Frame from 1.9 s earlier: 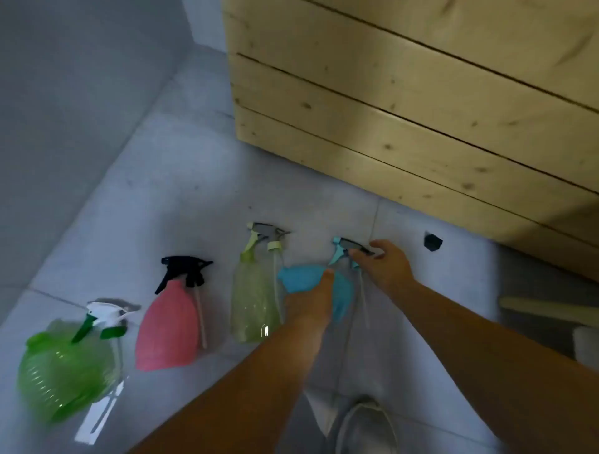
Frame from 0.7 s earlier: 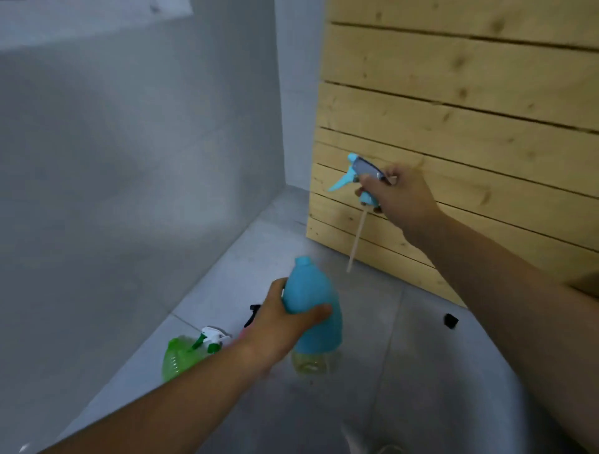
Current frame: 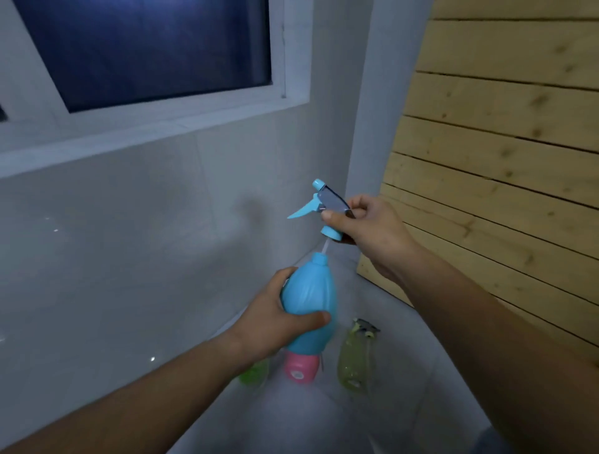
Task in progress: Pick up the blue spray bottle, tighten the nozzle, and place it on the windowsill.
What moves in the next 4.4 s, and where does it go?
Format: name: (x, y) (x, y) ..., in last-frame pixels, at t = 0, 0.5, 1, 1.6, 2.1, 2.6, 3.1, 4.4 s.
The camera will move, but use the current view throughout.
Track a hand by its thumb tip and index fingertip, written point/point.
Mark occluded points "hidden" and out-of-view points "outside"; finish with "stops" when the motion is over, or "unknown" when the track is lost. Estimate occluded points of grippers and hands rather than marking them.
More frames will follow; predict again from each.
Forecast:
blue spray bottle body: (310, 305) (292, 299) (283, 295) (296, 287) (306, 293) (309, 291) (300, 288) (264, 172)
blue and grey spray nozzle: (329, 203) (311, 220) (296, 219) (300, 213) (301, 217) (303, 214) (296, 210) (251, 88)
left hand: (328, 316)/(313, 272) (311, 299)/(309, 267) (306, 294)/(296, 263) (319, 288)/(303, 268) (314, 286)/(302, 278) (311, 277)/(314, 273) (321, 283)/(307, 261) (268, 174)/(260, 171)
right hand: (322, 215)/(334, 213) (314, 248)/(307, 232) (297, 245)/(296, 236) (303, 231)/(301, 231) (305, 232)/(303, 244) (310, 228)/(306, 242) (304, 227)/(294, 237) (282, 185)/(283, 157)

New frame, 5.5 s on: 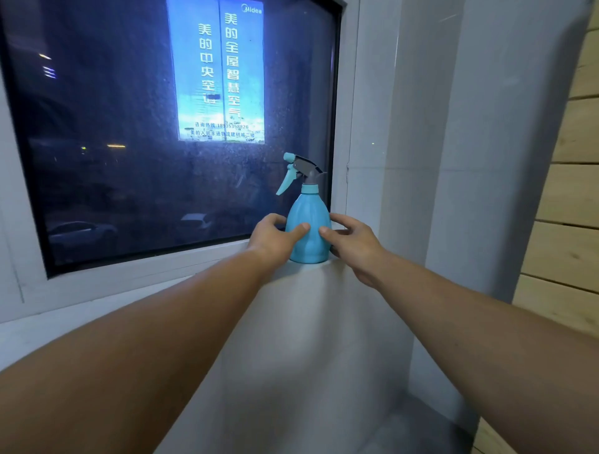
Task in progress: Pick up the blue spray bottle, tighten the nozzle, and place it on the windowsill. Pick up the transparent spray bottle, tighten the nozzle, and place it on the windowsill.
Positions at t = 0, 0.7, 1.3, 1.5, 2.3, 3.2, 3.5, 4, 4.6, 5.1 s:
left hand: (307, 223)/(290, 220) (327, 234)/(303, 230) outside outside outside outside outside unknown
right hand: (321, 229)/(326, 215) (388, 287)/(386, 284) outside outside outside outside outside outside outside outside

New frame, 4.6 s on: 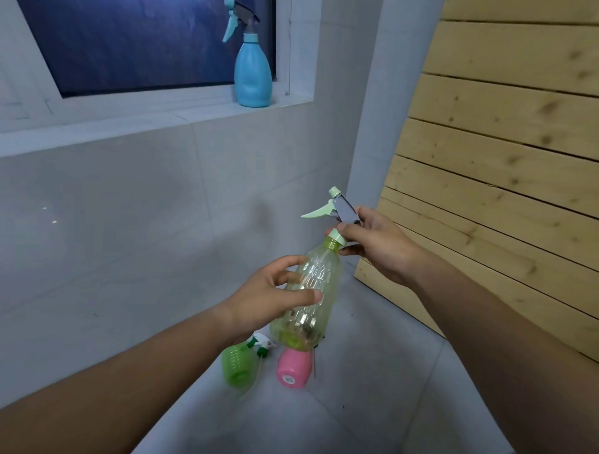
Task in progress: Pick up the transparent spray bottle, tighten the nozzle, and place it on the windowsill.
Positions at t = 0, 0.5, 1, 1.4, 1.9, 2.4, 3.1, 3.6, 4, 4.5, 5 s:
transparent yellowish bottle body: (310, 298) (314, 307) (311, 306) (309, 300) (310, 302) (312, 292) (298, 282) (252, 149) (209, 66) (204, 74) (206, 75)
pale green and grey spray nozzle: (342, 209) (340, 220) (339, 218) (340, 215) (337, 216) (329, 201) (317, 193) (232, 35) outside outside outside
left hand: (320, 301)/(316, 266) (323, 306)/(322, 268) (325, 302)/(320, 263) (323, 300)/(318, 259) (324, 302)/(320, 261) (323, 290)/(326, 269) (315, 274)/(306, 254) (256, 150)/(240, 123) (201, 65)/(204, 52) (197, 72)/(193, 65) (198, 62)/(167, 51)
right hand: (334, 227)/(331, 219) (326, 243)/(327, 227) (322, 233)/(324, 226) (326, 234)/(323, 223) (324, 237)/(323, 226) (331, 228)/(317, 222) (317, 219)/(313, 214) (262, 155)/(260, 134) (216, 65)/(218, 52) (210, 76)/(213, 64) (223, 78)/(235, 61)

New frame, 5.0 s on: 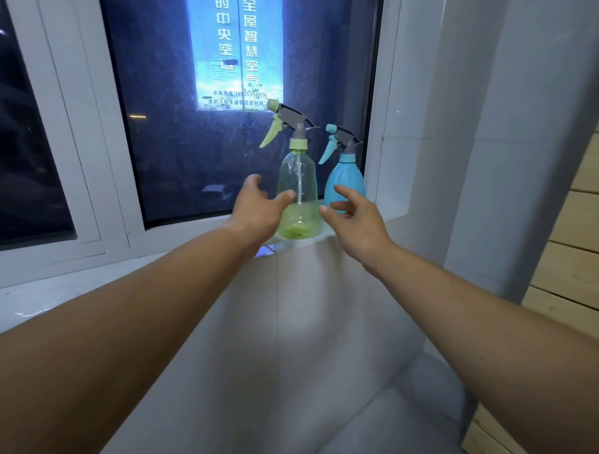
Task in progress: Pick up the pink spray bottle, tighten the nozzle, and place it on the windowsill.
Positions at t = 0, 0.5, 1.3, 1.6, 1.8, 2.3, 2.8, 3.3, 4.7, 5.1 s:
black spray nozzle: outside outside outside outside outside (492, 427) (562, 410) outside outside outside
left hand: (295, 190)/(261, 176) (386, 437)/(368, 415) outside outside outside outside outside outside outside outside
right hand: (320, 206)/(333, 185) (432, 429)/(435, 428) outside outside outside (491, 434)/(489, 442) (555, 414)/(552, 423) outside outside outside

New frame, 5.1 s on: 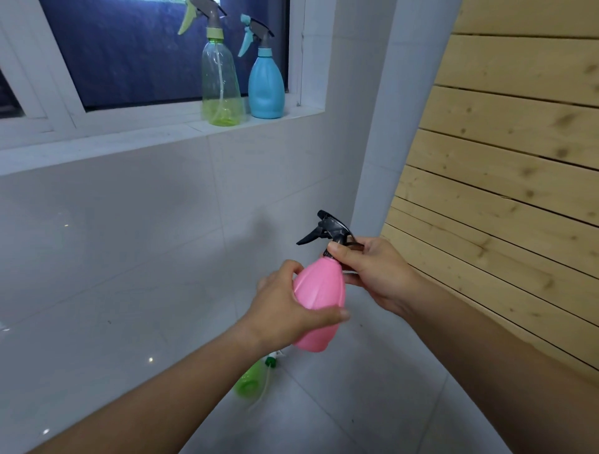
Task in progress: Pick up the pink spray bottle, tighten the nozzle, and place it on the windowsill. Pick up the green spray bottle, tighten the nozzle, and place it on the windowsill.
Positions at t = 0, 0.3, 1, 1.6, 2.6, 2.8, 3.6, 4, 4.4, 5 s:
pink spray bottle body: (319, 302) (320, 302) (310, 295) (283, 236) (183, 111) (182, 109) (166, 98) stops
black spray nozzle: (330, 229) (332, 225) (327, 218) (265, 147) (129, 14) (128, 16) (133, 18) stops
green ribbed bottle body: (249, 381) (249, 381) (249, 381) (249, 381) (249, 381) (249, 381) (249, 381) (249, 381) (245, 368) (254, 350)
white and green spray nozzle: (273, 359) (273, 359) (273, 359) (273, 359) (273, 359) (273, 359) (273, 359) (273, 359) (269, 350) (287, 316)
left hand: (350, 315)/(314, 275) (324, 286)/(320, 269) (329, 282)/(311, 263) (268, 227)/(271, 209) (164, 95)/(143, 78) (163, 95)/(140, 77) (227, 203)/(214, 202) (248, 341)/(227, 342) (258, 359)/(236, 364) (261, 353)/(249, 343)
right hand: (328, 245)/(325, 249) (333, 242)/(327, 244) (326, 241)/(322, 239) (286, 222)/(284, 197) (176, 96)/(181, 80) (175, 95)/(179, 79) (255, 211)/(256, 213) (272, 323)/(277, 326) (267, 347)/(277, 350) (286, 317)/(288, 320)

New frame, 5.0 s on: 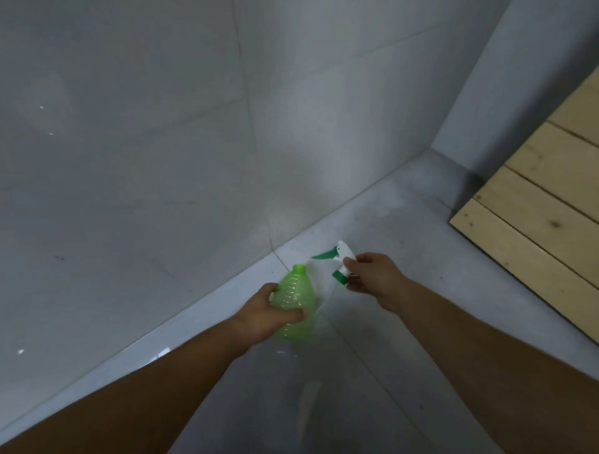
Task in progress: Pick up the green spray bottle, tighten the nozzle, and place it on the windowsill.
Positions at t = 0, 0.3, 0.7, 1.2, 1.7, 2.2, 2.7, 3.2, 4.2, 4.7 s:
green ribbed bottle body: (294, 303) (310, 278) (337, 276) (370, 336) (482, 369) (492, 363) (516, 332) (514, 321) (519, 253) hidden
white and green spray nozzle: (343, 257) (458, 145) outside outside outside outside outside outside hidden hidden
left hand: (306, 314)/(288, 292) (329, 309)/(306, 249) (352, 334)/(329, 222) (387, 449)/(386, 265) unknown
right hand: (345, 262)/(347, 266) (463, 152)/(459, 166) outside unknown

